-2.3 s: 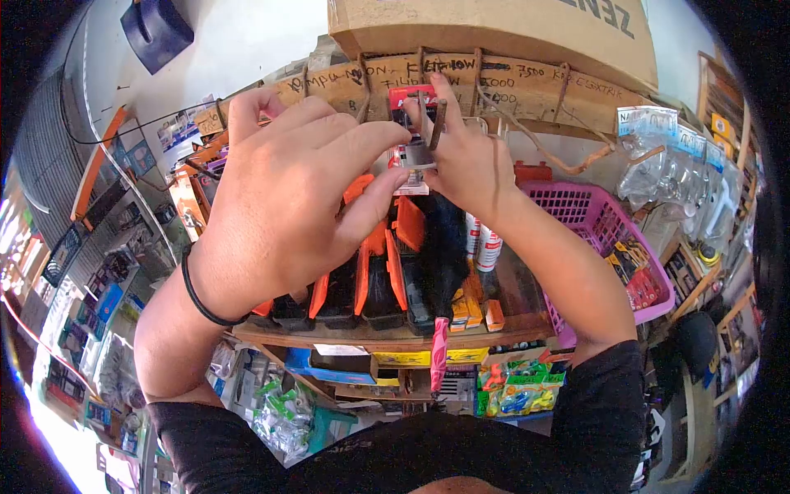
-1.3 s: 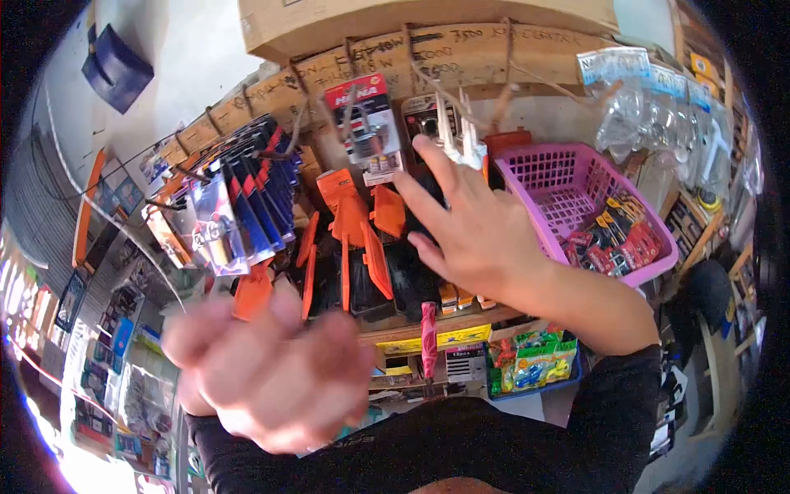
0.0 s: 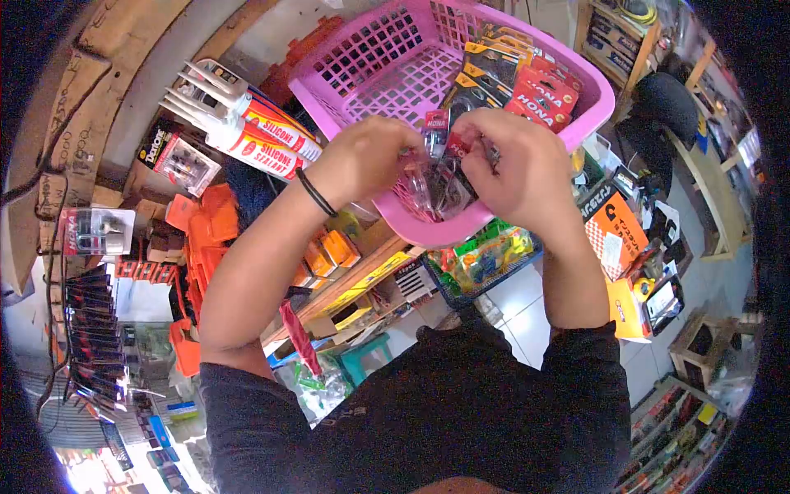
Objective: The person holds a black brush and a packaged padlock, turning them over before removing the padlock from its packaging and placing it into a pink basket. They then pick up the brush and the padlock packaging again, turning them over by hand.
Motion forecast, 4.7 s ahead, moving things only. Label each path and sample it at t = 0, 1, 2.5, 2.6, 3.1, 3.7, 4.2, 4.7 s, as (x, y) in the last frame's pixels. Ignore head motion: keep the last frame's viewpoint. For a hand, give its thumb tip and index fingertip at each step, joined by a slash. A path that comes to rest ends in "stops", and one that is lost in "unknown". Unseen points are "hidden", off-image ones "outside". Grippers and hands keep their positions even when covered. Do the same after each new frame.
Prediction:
red and grey HONA padlock pack: (442, 167) (350, 195) (245, 395) (243, 390) (237, 408) (205, 420) (210, 422) (202, 416)
black feather duster with pink handle: (253, 210) (253, 210) (303, 212) (317, 219) (294, 339) (276, 403) (255, 356) (281, 404)
left hand: (401, 161)/(416, 150) (266, 164)/(297, 146) (227, 400)/(230, 375) (227, 402)/(227, 371) (222, 406)/(218, 387) (201, 435)/(189, 410) (202, 435)/(184, 410) (197, 433)/(183, 400)
right hand: (474, 152)/(472, 133) (392, 236)/(380, 199) (370, 350)/(364, 344) (387, 349)/(381, 346) (354, 375)/(349, 366) (303, 433)/(321, 420) (289, 410)/(313, 411) (319, 419)/(345, 413)

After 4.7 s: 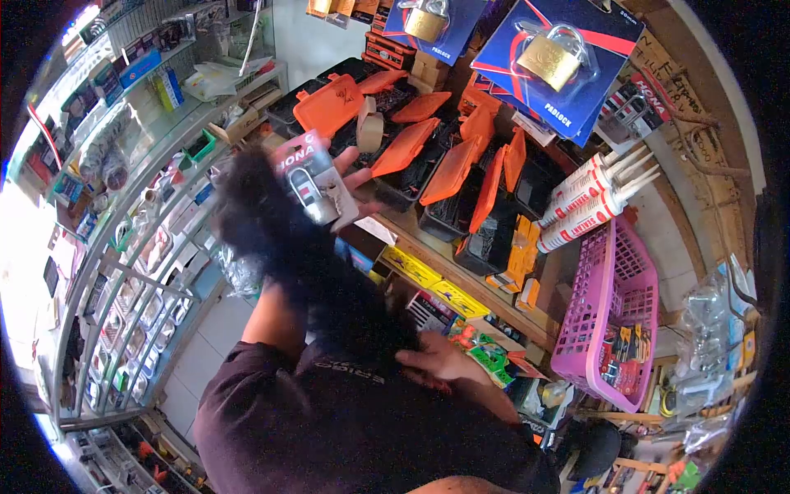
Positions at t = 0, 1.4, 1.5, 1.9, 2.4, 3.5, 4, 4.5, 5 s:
red and grey HONA padlock pack: (314, 180) (339, 185) (333, 189) (304, 211) (335, 191) (298, 210) (307, 195) (313, 194) (319, 192)
black feather duster with pink handle: (315, 266) (345, 256) (330, 258) (363, 246) (332, 260) (354, 246) (376, 235) (347, 244) (320, 261)
left hand: (260, 169)/(333, 141) (275, 179)/(336, 153) (284, 174)/(337, 153) (280, 173)/(337, 145) (286, 175)/(336, 155) (275, 178)/(326, 156) (264, 181)/(309, 161) (280, 169)/(334, 152) (285, 174)/(333, 161)
right hand: (396, 354)/(418, 374) (404, 343)/(404, 348) (404, 351)/(410, 364) (413, 339)/(412, 354) (401, 357)/(412, 368) (406, 336)/(408, 355) (418, 327)/(416, 348) (413, 342)/(411, 354) (396, 348)/(402, 355)

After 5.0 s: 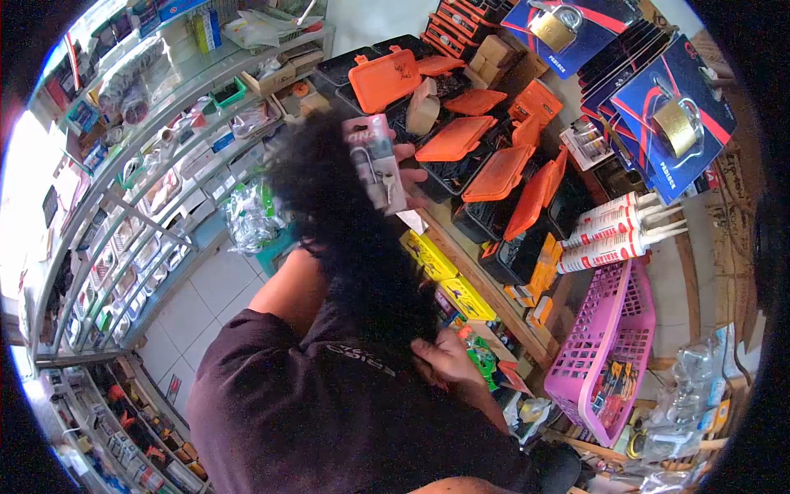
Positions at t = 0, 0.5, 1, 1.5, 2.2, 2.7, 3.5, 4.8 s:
red and grey HONA padlock pack: (373, 165) (364, 163) (344, 179) (354, 171) (356, 173) (347, 183) (351, 179) (361, 179)
black feather duster with pink handle: (352, 237) (355, 237) (395, 218) (416, 211) (343, 241) (406, 220) (419, 218) (339, 250)
left hand: (341, 137)/(393, 135) (323, 134)/(392, 126) (320, 133)/(379, 119) (316, 137)/(381, 128) (313, 149)/(386, 141) (318, 145)/(374, 133) (309, 148)/(372, 134) (324, 155)/(386, 143)
right hand: (412, 342)/(414, 349) (410, 337)/(420, 354) (423, 330)/(420, 312) (431, 327)/(429, 312) (418, 333)/(423, 340) (425, 327)/(427, 347) (433, 323)/(437, 347) (417, 354)/(417, 357)

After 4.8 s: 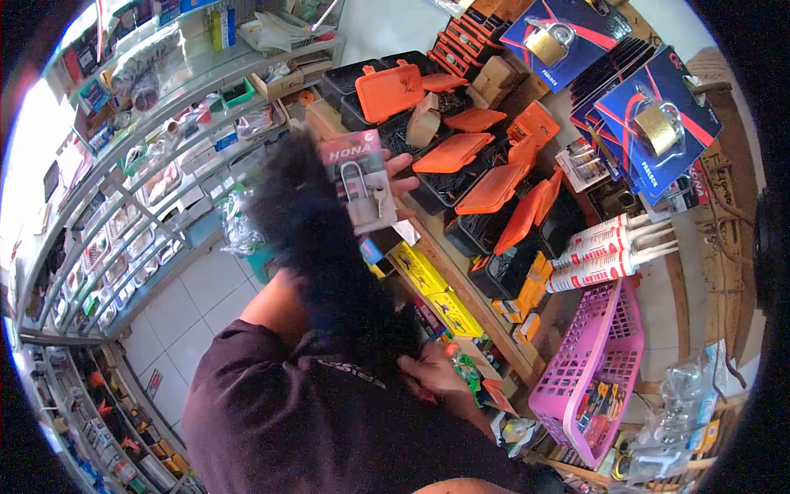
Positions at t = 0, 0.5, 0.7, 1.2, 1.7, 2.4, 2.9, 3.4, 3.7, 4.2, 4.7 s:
red and grey HONA padlock pack: (359, 182) (369, 172) (347, 187) (373, 183) (356, 186) (348, 183) (375, 175) (357, 181) (348, 181) (333, 193) (318, 206)
black feather duster with pink handle: (331, 253) (368, 247) (408, 232) (361, 248) (328, 259) (409, 227) (362, 243) (333, 257) (332, 251) (365, 242) (386, 239)
left hand: (326, 155)/(386, 150) (324, 154)/(378, 144) (306, 151)/(369, 139) (316, 159)/(385, 153) (327, 162)/(383, 158) (308, 141)/(375, 130) (322, 145)/(387, 142) (312, 156)/(376, 149) (316, 153)/(373, 146) (298, 150)/(367, 137) (282, 172)/(345, 155)
right hand: (402, 362)/(401, 365) (409, 349)/(414, 367) (421, 343)/(422, 364) (409, 349)/(409, 359) (401, 354)/(401, 346) (411, 347)/(410, 339) (410, 346)/(410, 330) (401, 349)/(414, 371) (397, 348)/(401, 366) (397, 351)/(409, 373) (405, 359)/(402, 349)

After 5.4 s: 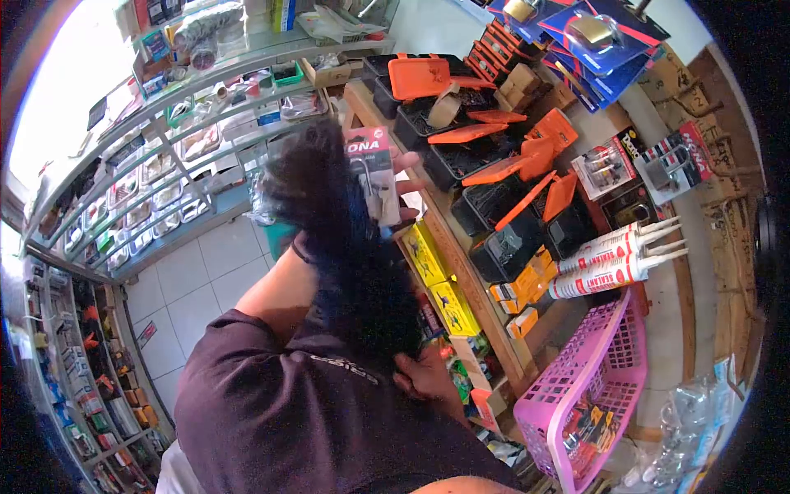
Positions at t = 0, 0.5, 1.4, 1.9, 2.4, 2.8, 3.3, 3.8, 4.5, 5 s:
red and grey HONA padlock pack: (370, 175) (390, 169) (347, 117) (346, 124) (375, 125) (342, 134) (372, 128) (365, 126) (352, 131) (345, 124)
black feather duster with pink handle: (346, 245) (363, 233) (358, 200) (332, 203) (366, 201) (404, 199) (354, 207) (342, 208) (413, 189) (410, 184)
left hand: (337, 146)/(396, 145) (329, 127)/(391, 128) (297, 106)/(362, 93) (316, 95)/(376, 98) (330, 100)/(395, 102) (327, 97)/(374, 97) (324, 98)/(391, 100) (333, 99)/(388, 102) (323, 94)/(374, 100) (310, 98)/(358, 90)
right hand: (397, 349)/(398, 366) (397, 341)/(395, 360) (383, 313)/(391, 340) (384, 304)/(389, 330) (388, 311)/(403, 340) (405, 314)/(408, 332) (401, 311)/(402, 326) (393, 319)/(398, 316) (406, 297)/(398, 310) (414, 291)/(415, 319)

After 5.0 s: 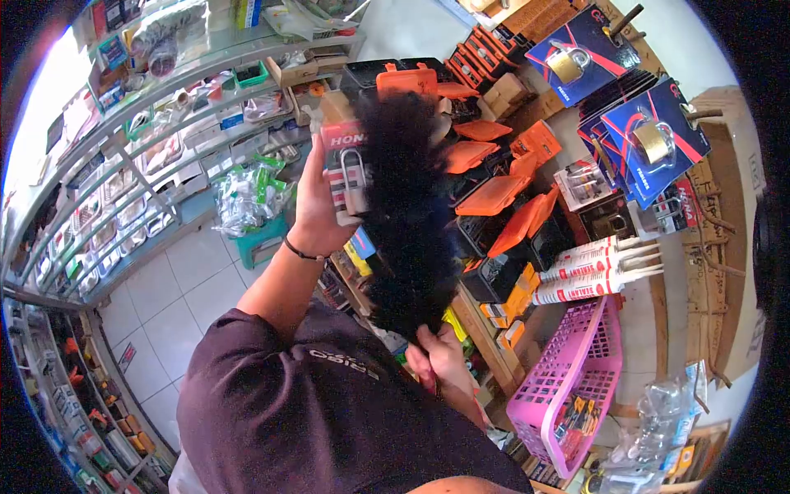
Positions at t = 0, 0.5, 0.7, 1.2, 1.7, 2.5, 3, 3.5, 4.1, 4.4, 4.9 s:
red and grey HONA padlock pack: (348, 172) (345, 174) (385, 166) (374, 170) hidden hidden (377, 168) (374, 175) stops
black feather duster with pink handle: (407, 220) (401, 221) (359, 233) (434, 217) (386, 227) (370, 226) (354, 232) (347, 245) (349, 243) (359, 243) (347, 245)
left hand: (303, 137)/(364, 132) (323, 142)/(384, 136) (339, 132)/(401, 130) (344, 133)/(383, 140) (350, 157)/(360, 150) (330, 130)/(382, 128) (333, 139)/(394, 141) (333, 143)/(398, 145) (336, 148)/(396, 148) (339, 151)/(395, 150) (342, 153)/(399, 152)
right hand: (419, 328)/(422, 354) (420, 325)/(419, 343) (410, 337)/(413, 355) (444, 313)/(443, 345) (410, 325)/(415, 355) (402, 320)/(410, 354) (399, 331)/(408, 363) (395, 339)/(406, 370) (400, 340)/(407, 371) (396, 343)/(406, 379) (394, 350)/(405, 377)

